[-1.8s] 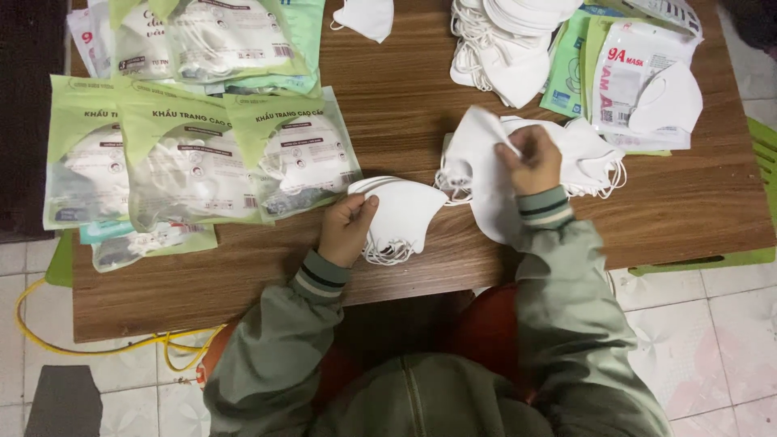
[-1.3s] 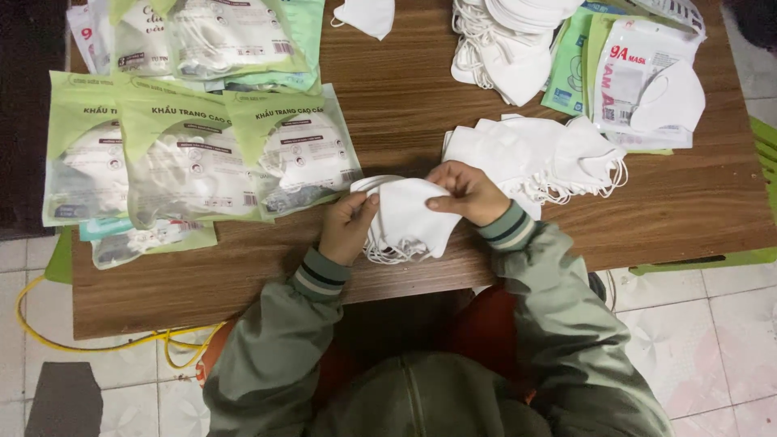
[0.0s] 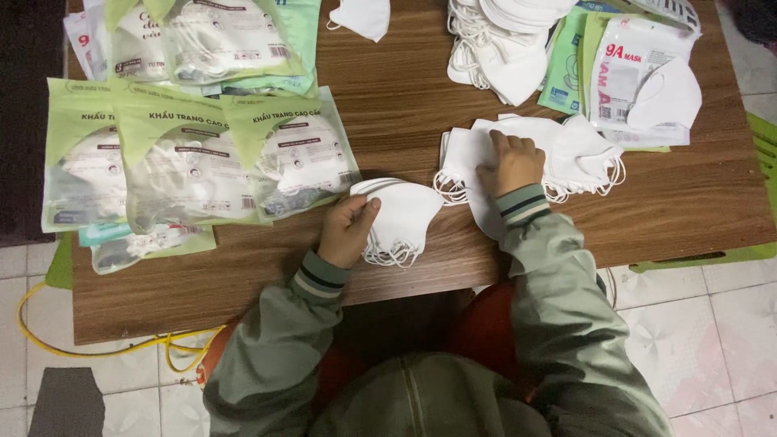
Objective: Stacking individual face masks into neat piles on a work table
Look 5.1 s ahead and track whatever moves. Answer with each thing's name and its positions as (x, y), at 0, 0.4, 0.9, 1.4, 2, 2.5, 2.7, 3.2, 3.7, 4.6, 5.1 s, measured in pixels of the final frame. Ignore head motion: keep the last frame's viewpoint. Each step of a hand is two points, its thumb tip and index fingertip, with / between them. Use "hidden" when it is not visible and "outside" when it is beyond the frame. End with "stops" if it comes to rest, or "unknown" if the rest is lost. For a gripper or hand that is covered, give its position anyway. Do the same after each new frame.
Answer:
white folded face mask: (470, 158) (476, 155) (414, 215) (411, 220) (409, 219) (408, 219) (407, 219) (409, 219) (408, 216) (406, 214) hidden
white folded face mask: hidden hidden (470, 160) (470, 160) (470, 160) (470, 160) (470, 160) (476, 158) (495, 146) (486, 159) (411, 205)
right hand: (482, 169)/(493, 134) (498, 145)/(503, 139) (422, 194)/(426, 189) (467, 158)/(477, 140) (495, 158)/(495, 145) (487, 169)/(501, 149) (487, 171)/(502, 148) (494, 161)/(504, 149) (522, 150)/(533, 133) (503, 145)/(516, 132) (427, 184)/(435, 176)

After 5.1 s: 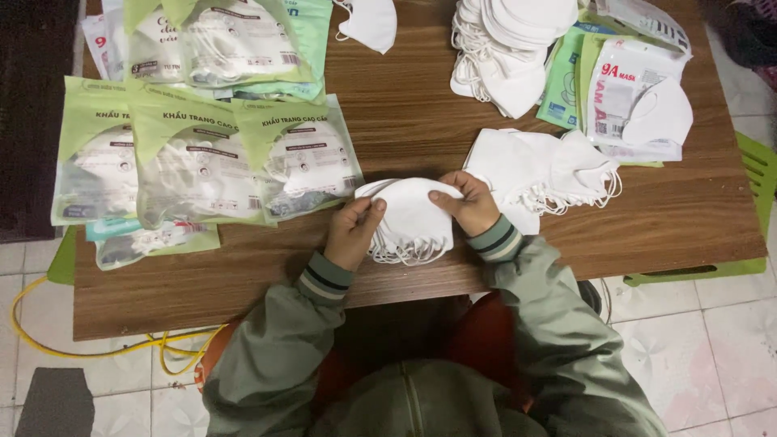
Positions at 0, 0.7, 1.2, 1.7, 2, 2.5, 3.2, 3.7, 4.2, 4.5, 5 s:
white folded face mask: (495, 158) (495, 158) (496, 162) (418, 221) (414, 224) (417, 223) hidden hidden hidden hidden hidden
white folded face mask: hidden hidden hidden (493, 161) (493, 161) (489, 162) (435, 217) (418, 218) (417, 218) (445, 201) (496, 239)
left hand: (381, 205)/(386, 209) (380, 211)/(384, 215) (382, 210)/(386, 214) (382, 203)/(391, 209) (387, 215)/(388, 213) (391, 209)/(391, 205) (381, 204)/(376, 188) (380, 204)/(391, 196) (379, 202)/(393, 200) (368, 197)/(380, 192) (356, 192)/(359, 178)
right hand: (430, 194)/(439, 186) (503, 178)/(528, 145) (521, 148)/(528, 141) (427, 197)/(433, 193) (430, 193)/(435, 185) (505, 161)/(515, 140) (444, 194)/(445, 172) (429, 192)/(434, 180) (429, 190)/(432, 180) (464, 172)/(466, 165) (484, 200)/(484, 184)

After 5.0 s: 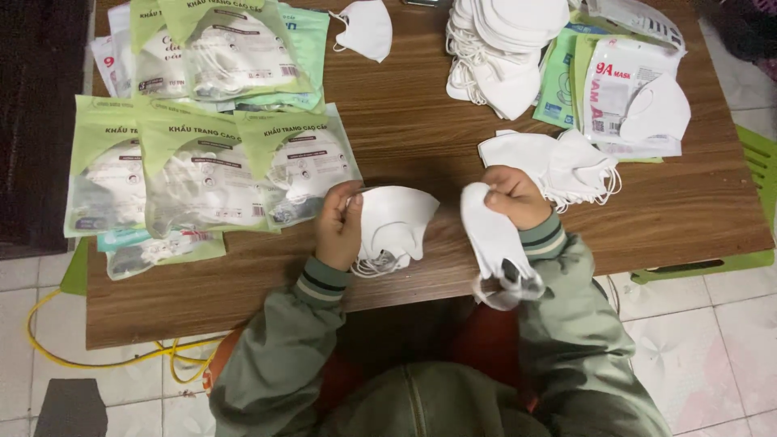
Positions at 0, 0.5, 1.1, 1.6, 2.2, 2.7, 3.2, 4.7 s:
stack of white face masks: (392, 226) (395, 233) (369, 203) (197, 179) outside outside outside (392, 196)
white folded face mask: (493, 237) (402, 234) hidden hidden hidden hidden hidden hidden
small stack of white face masks: hidden hidden hidden (419, 195) (457, 170) stops
green pack of face masks: (204, 169) (204, 169) (204, 169) (204, 169) (204, 169) (191, 153) (157, 167) (163, 156)
left hand: (355, 196)/(357, 182) (365, 202)/(366, 181) (355, 198)/(356, 185) (170, 196)/(165, 165) outside outside outside (384, 200)/(380, 188)
right hand: (481, 200)/(480, 184) (399, 206)/(410, 199) (424, 161)/(416, 163) (420, 212)/(411, 179) (335, 213)/(299, 161) (241, 223)/(224, 151) (198, 235)/(143, 182) (531, 159)/(533, 142)

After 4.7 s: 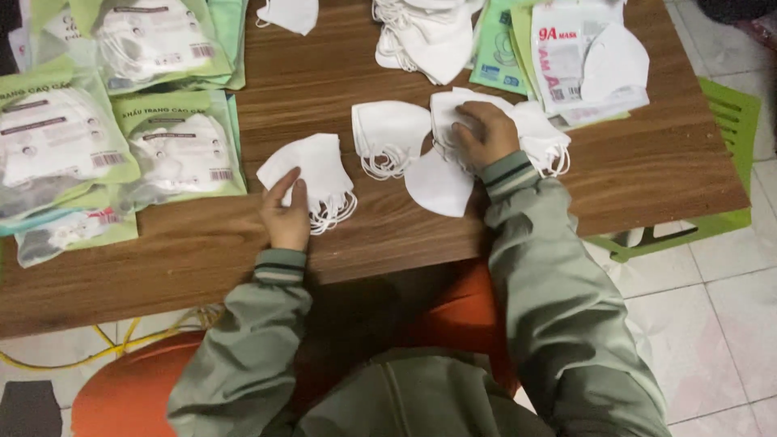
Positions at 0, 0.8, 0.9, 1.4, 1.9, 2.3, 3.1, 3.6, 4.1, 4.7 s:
stack of white face masks: (310, 176) (313, 184) (314, 183) (317, 188) (315, 190) (324, 183) (309, 167) (328, 178) (347, 174) (359, 165)
small stack of white face masks: (390, 136) (390, 136) (390, 136) (390, 136) (392, 145) (404, 149) (391, 134) (420, 107) stops
left hand: (301, 181)/(294, 168) (301, 189)/(300, 178) (301, 189)/(302, 178) (305, 193)/(303, 178) (303, 194)/(303, 182) (313, 183)/(312, 169) (293, 154)/(299, 163) (316, 169)/(285, 137) (293, 165)/(311, 143) (320, 150)/(340, 142)
right hand: (458, 126)/(458, 107) (455, 143)/(457, 124) (463, 144)/(465, 125) (421, 135)/(419, 110) (400, 156)/(414, 102) (425, 136)/(431, 109) (358, 151)/(365, 126) (379, 186)/(352, 152) (359, 190)/(354, 170) (362, 189)/(366, 169)

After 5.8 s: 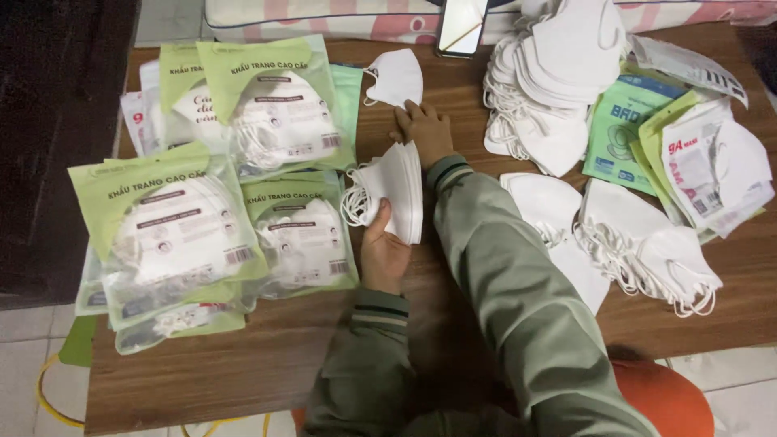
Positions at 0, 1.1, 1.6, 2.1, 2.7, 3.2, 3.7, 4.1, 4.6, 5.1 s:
stack of white face masks: (388, 192) (447, 234) (467, 242) (478, 243) (449, 225) (422, 219) (416, 216) (363, 210) (387, 212) (469, 237)
white folded face mask: hidden (508, 263) (473, 251) hidden hidden hidden hidden hidden hidden hidden
white 9A mask bag: (710, 164) (710, 164) (710, 164) (710, 164) (710, 164) (716, 163) (738, 157) (574, 187) (461, 226) (461, 226)
left hand: (382, 199)/(383, 189) (458, 235)/(443, 211) (442, 213)/(452, 215) (466, 273)/(456, 223) (459, 255)/(437, 216) (432, 236)/(423, 205) (426, 233)/(416, 204) (376, 229)/(378, 204) (402, 225)/(392, 193) (472, 260)/(454, 222)
right hand: (394, 141)/(394, 106) (542, 236)/(532, 226) (508, 228)/(503, 220) (487, 277)/(501, 210) (543, 223)/(548, 193) (657, 172)/(646, 155) (686, 148)/(700, 135) (569, 264)/(566, 261) (502, 254)/(499, 232) (503, 266)/(488, 241)

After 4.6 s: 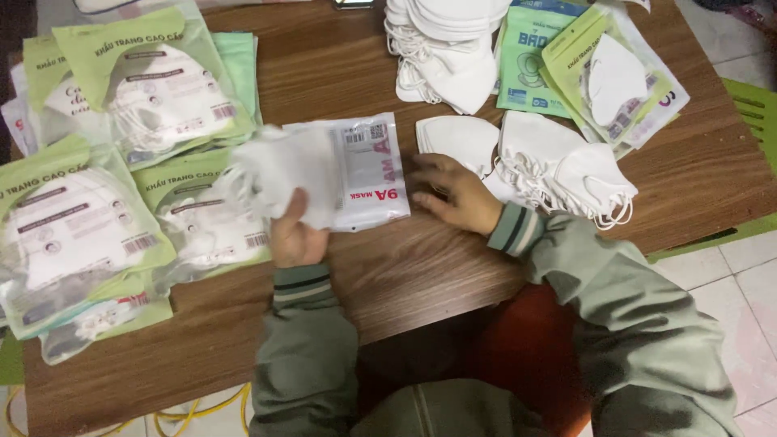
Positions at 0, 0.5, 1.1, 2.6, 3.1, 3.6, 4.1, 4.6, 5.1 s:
stack of white face masks: (284, 174) (380, 187) (475, 125) (394, 204) (391, 203) (373, 194) (367, 258) (352, 340) (330, 254)
white 9A mask bag: (352, 172) (352, 172) (336, 169) (337, 202) (336, 203) (348, 194) (353, 297) (348, 392) (334, 307)
left hand: (299, 184)/(288, 154) (390, 210)/(369, 176) (366, 218)/(358, 194) (361, 192)/(362, 191) (383, 199)/(382, 195) (403, 218)/(403, 208) (316, 287)/(247, 267) (334, 373)/(326, 342) (320, 308)/(314, 276)
right hand: (415, 199)/(409, 177) (410, 208)/(396, 186) (481, 115)/(481, 102) (397, 214)/(403, 193) (375, 216)/(377, 207) (367, 216)/(376, 206) (365, 246)/(369, 242) (369, 263)/(367, 266) (409, 273)/(405, 270)

